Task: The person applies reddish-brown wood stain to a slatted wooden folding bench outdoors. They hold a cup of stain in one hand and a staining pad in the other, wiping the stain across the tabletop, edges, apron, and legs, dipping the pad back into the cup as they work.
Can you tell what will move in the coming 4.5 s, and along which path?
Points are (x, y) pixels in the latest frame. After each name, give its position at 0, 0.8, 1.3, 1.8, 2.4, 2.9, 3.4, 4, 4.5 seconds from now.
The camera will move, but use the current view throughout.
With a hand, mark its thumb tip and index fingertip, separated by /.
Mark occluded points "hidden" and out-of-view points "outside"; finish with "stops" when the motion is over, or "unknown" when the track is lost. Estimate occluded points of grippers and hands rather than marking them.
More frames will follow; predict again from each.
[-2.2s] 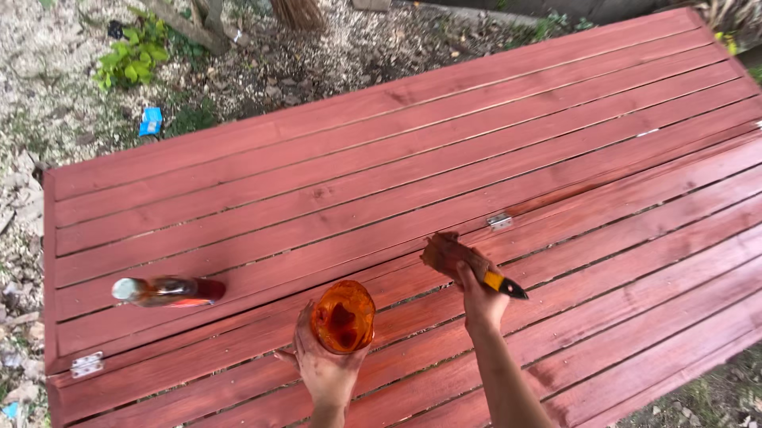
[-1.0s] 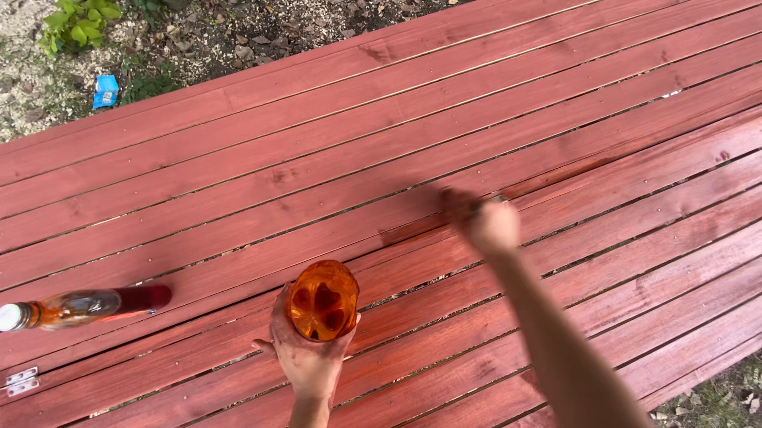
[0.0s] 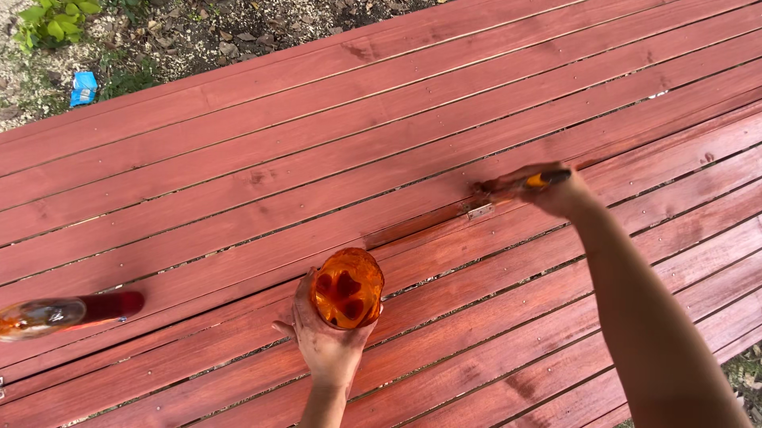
cut plastic cup of amber stain: (346, 289) (338, 287) (302, 302) (223, 341) (245, 336) (243, 343) (207, 361) (288, 315) (309, 284)
paintbrush with yellow and black handle: (520, 183) (507, 184) (499, 196) (331, 261) (419, 221) (431, 201) (260, 265) (473, 191) (355, 262)
left hand: (377, 308)/(313, 274) (371, 303)/(304, 271) (337, 319)/(269, 289) (266, 351)/(183, 331) (284, 346)/(207, 327) (283, 350)/(206, 335) (251, 360)/(166, 358) (323, 327)/(249, 308) (325, 303)/(268, 273)
right hand: (509, 195)/(500, 180) (495, 189)/(495, 180) (493, 203)/(492, 185) (323, 271)/(315, 258) (414, 233)/(402, 221) (420, 215)/(413, 205) (266, 283)/(249, 273) (462, 202)/(454, 189) (350, 287)/(324, 270)

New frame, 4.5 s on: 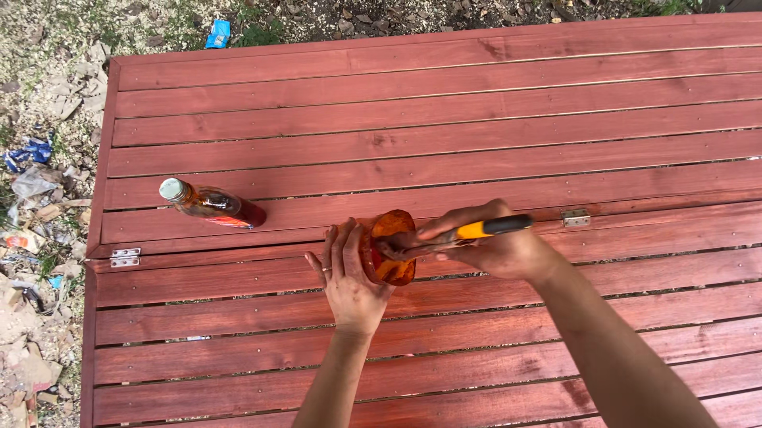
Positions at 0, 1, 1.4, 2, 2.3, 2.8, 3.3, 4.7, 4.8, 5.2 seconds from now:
cut plastic cup of amber stain: (388, 248) (327, 253) (337, 258) (281, 294) (224, 317) (299, 298) (307, 286) (274, 307) (250, 313) (140, 339)
paintbrush with yellow and black handle: (450, 235) (426, 207) (522, 209) (458, 232) (313, 251) (486, 244) (447, 259) (427, 264) (384, 270) (227, 292)
left hand: (395, 270)/(359, 227) (350, 271)/(295, 240) (364, 276)/(306, 246) (314, 306)/(246, 285) (262, 325)/(183, 310) (330, 314)/(265, 281) (342, 297)/(273, 272) (307, 323)/(241, 289) (283, 333)/(217, 299) (186, 349)/(100, 325)
right hand: (437, 257)/(421, 234) (418, 220)/(413, 202) (515, 218)/(509, 204) (463, 234)/(463, 220) (333, 262)/(322, 241) (485, 246)/(503, 233) (437, 264)/(441, 250) (431, 279)/(434, 255) (398, 282)/(396, 259) (257, 306)/(251, 282)

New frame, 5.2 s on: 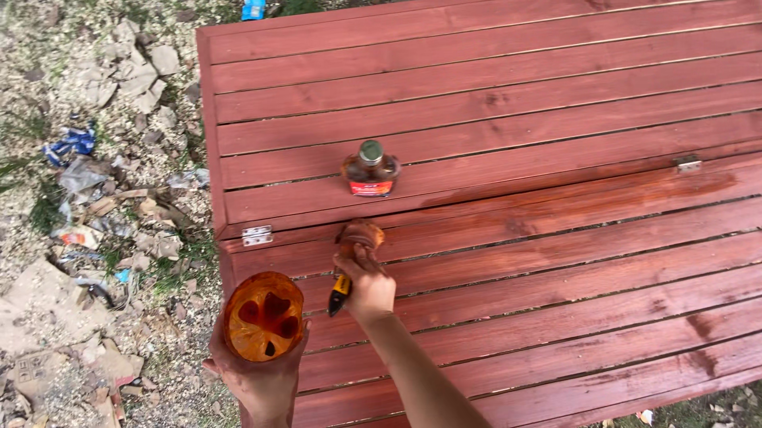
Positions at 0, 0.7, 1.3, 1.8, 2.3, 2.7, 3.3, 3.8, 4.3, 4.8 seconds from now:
cut plastic cup of amber stain: (264, 317) (286, 285) (298, 263) (312, 250) (277, 268) (283, 264) (306, 254) (294, 266) (284, 267) (312, 265)
paintbrush with yellow and black handle: (351, 264) (362, 254) (362, 254) (362, 254) (370, 239) (375, 208) (365, 209) (474, 198) (381, 212) (518, 193)
glass varnish bottle with red label: (370, 170) (370, 170) (352, 143) (351, 137) stops
left hand: (308, 324)/(225, 307) (326, 295)/(249, 279) (333, 276)/(260, 253) (339, 266)/(270, 237) (311, 282)/(233, 260) (317, 281)/(242, 255) (325, 277)/(267, 239) (317, 287)/(254, 251) (305, 287)/(242, 257) (336, 291)/(275, 253)
right hand: (341, 281)/(335, 258) (421, 238)/(421, 221) (381, 163)/(393, 128) (427, 214)/(422, 197) (400, 250)/(408, 233) (400, 210)/(405, 207) (371, 216)/(371, 195) (468, 198)/(473, 184) (385, 219)/(382, 200) (511, 187)/(521, 185)

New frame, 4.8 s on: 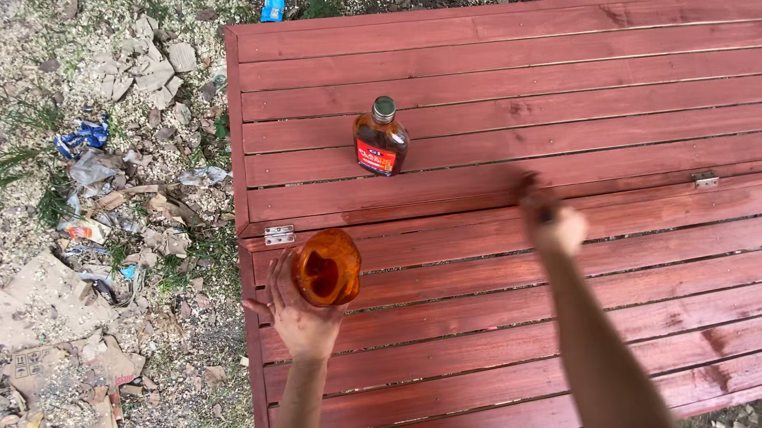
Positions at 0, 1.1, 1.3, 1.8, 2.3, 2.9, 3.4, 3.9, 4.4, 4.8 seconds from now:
cut plastic cup of amber stain: (326, 267) (292, 269) (289, 266) (270, 267) (262, 267) (250, 288) (269, 284) (301, 277) (247, 312) (301, 288)
paintbrush with yellow and black handle: (537, 202) (388, 232) (356, 263) (304, 287) (349, 221) (362, 235) (436, 207) (538, 204) (330, 231) (521, 209)
left hand: (349, 294)/(291, 253) (306, 287)/(249, 258) (302, 281)/(257, 253) (290, 272)/(243, 260) (289, 288)/(218, 264) (285, 298)/(204, 288) (302, 300)/(226, 282) (331, 294)/(260, 272) (288, 314)/(204, 317) (337, 293)/(259, 292)
right hand: (525, 197)/(534, 195) (385, 237)/(388, 217) (352, 269)/(353, 245) (301, 290)/(297, 261) (350, 223)/(354, 205) (370, 238)/(372, 220) (432, 207)/(434, 192) (529, 206)/(537, 196) (325, 231)/(322, 215) (513, 207)/(517, 199)

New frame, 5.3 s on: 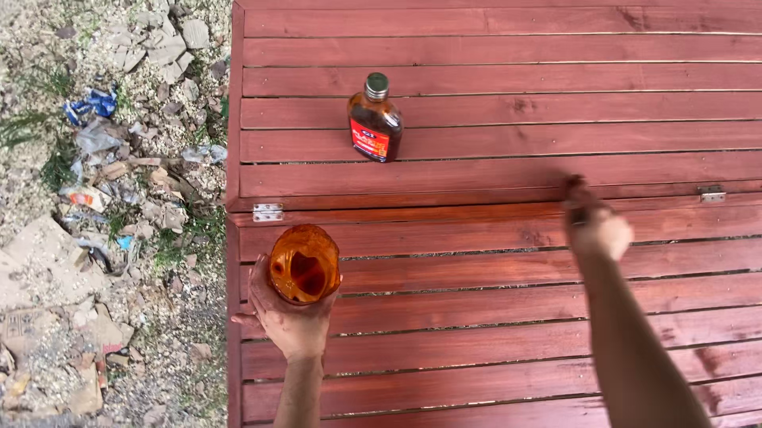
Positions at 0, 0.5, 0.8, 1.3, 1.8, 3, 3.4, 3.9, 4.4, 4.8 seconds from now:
cut plastic cup of amber stain: (304, 264) (211, 274) (207, 270) (221, 268) (217, 261) stops
paintbrush with yellow and black handle: (579, 204) (361, 218) (338, 210) (344, 195) (325, 194) (315, 187) (380, 186) (357, 187) (395, 192) (299, 209)
left hand: (335, 279)/(264, 255) (249, 289)/(166, 263) (240, 292)/(162, 254) (250, 293)/(175, 251) (249, 287)/(173, 245) (252, 281)/(173, 237) stops
right hand: (567, 196)/(575, 186) (358, 233)/(352, 204) (327, 215)/(328, 195) (331, 200)/(335, 183) (315, 202)/(311, 185) (319, 194)/(309, 182) (376, 196)/(366, 182) (356, 199)/(347, 183) (387, 199)/(376, 184) (307, 209)/(287, 202)

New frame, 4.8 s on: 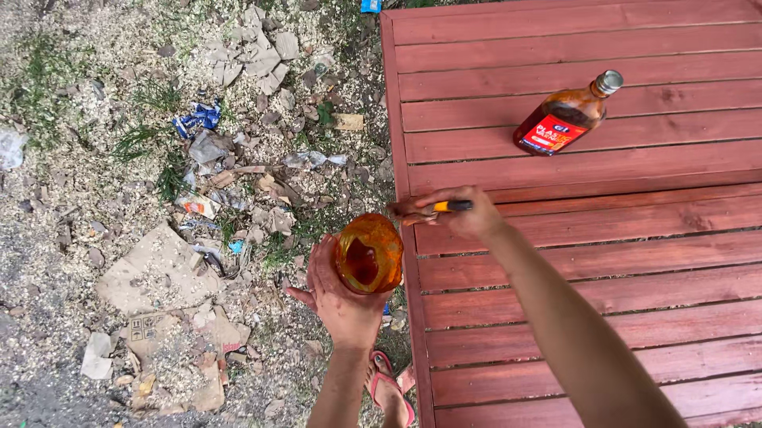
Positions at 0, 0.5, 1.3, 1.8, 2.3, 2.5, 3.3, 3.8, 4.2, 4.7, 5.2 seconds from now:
cut plastic cup of amber stain: (368, 254) (362, 260) (365, 257) (364, 258) (366, 261) (370, 261) (387, 260) (366, 260) (426, 274) (523, 306) (597, 314)
paintbrush with yellow and black handle: (429, 208) (510, 201) (427, 242) (493, 236) (446, 236) (503, 227) (578, 206) (418, 231) (548, 228) (616, 259) (732, 264)
left hand: (394, 282)/(330, 240) (389, 284)/(324, 243) (392, 283)/(328, 242) (391, 282)/(325, 244) (394, 281)/(328, 248) (395, 282)/(333, 248) (410, 286)/(352, 242) (394, 285)/(328, 245) (460, 294)/(383, 256) (563, 338)/(487, 281) (639, 360)/(555, 281)
right hand: (436, 207)/(417, 202) (497, 210)/(506, 187) (428, 247)/(431, 225) (490, 239)/(493, 219) (463, 252)/(440, 232) (502, 235)/(488, 217) (569, 209)/(574, 190) (412, 230)/(415, 209) (534, 224)/(546, 214) (606, 256)/(618, 249) (722, 260)/(747, 244)

